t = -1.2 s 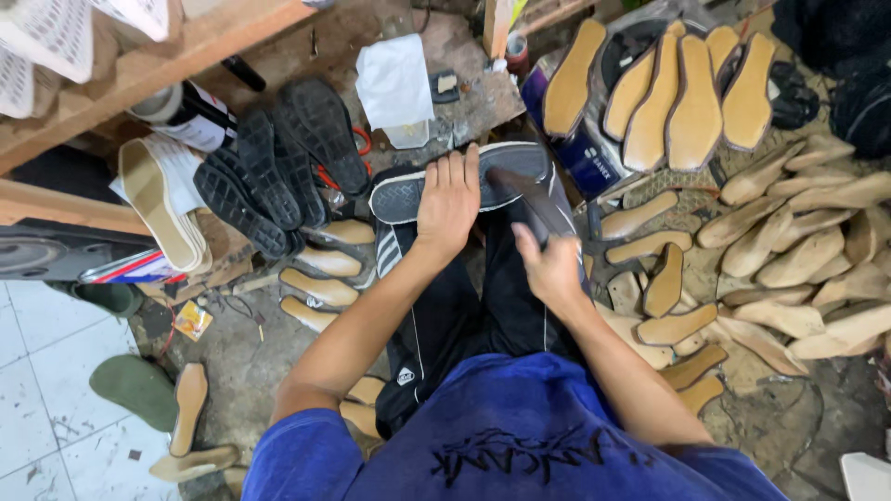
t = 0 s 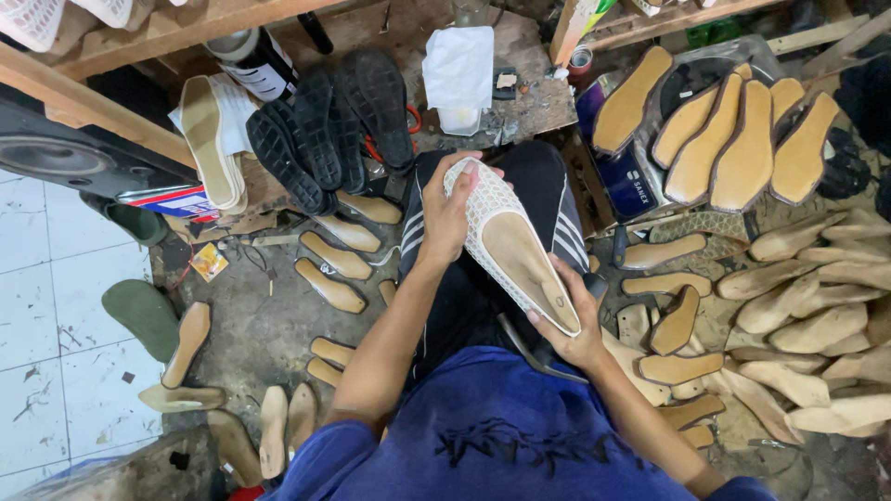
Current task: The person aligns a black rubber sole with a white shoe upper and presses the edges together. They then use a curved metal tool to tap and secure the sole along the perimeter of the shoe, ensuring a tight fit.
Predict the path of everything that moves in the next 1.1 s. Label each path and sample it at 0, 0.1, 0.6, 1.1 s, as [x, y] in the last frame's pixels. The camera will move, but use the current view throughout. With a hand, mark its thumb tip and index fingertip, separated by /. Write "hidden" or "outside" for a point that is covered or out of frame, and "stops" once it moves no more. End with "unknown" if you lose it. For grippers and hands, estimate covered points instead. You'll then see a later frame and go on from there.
white woven shoe with black sole on a wooden last: [511, 246] [511, 241] [520, 201] [451, 225]
left hand: [471, 167]/[481, 152] [464, 163]/[476, 147] [476, 247]/[444, 202] [497, 293]/[437, 237]
right hand: [533, 310]/[554, 257] [536, 308]/[555, 254] [544, 269]/[546, 223] [467, 307]/[486, 234]

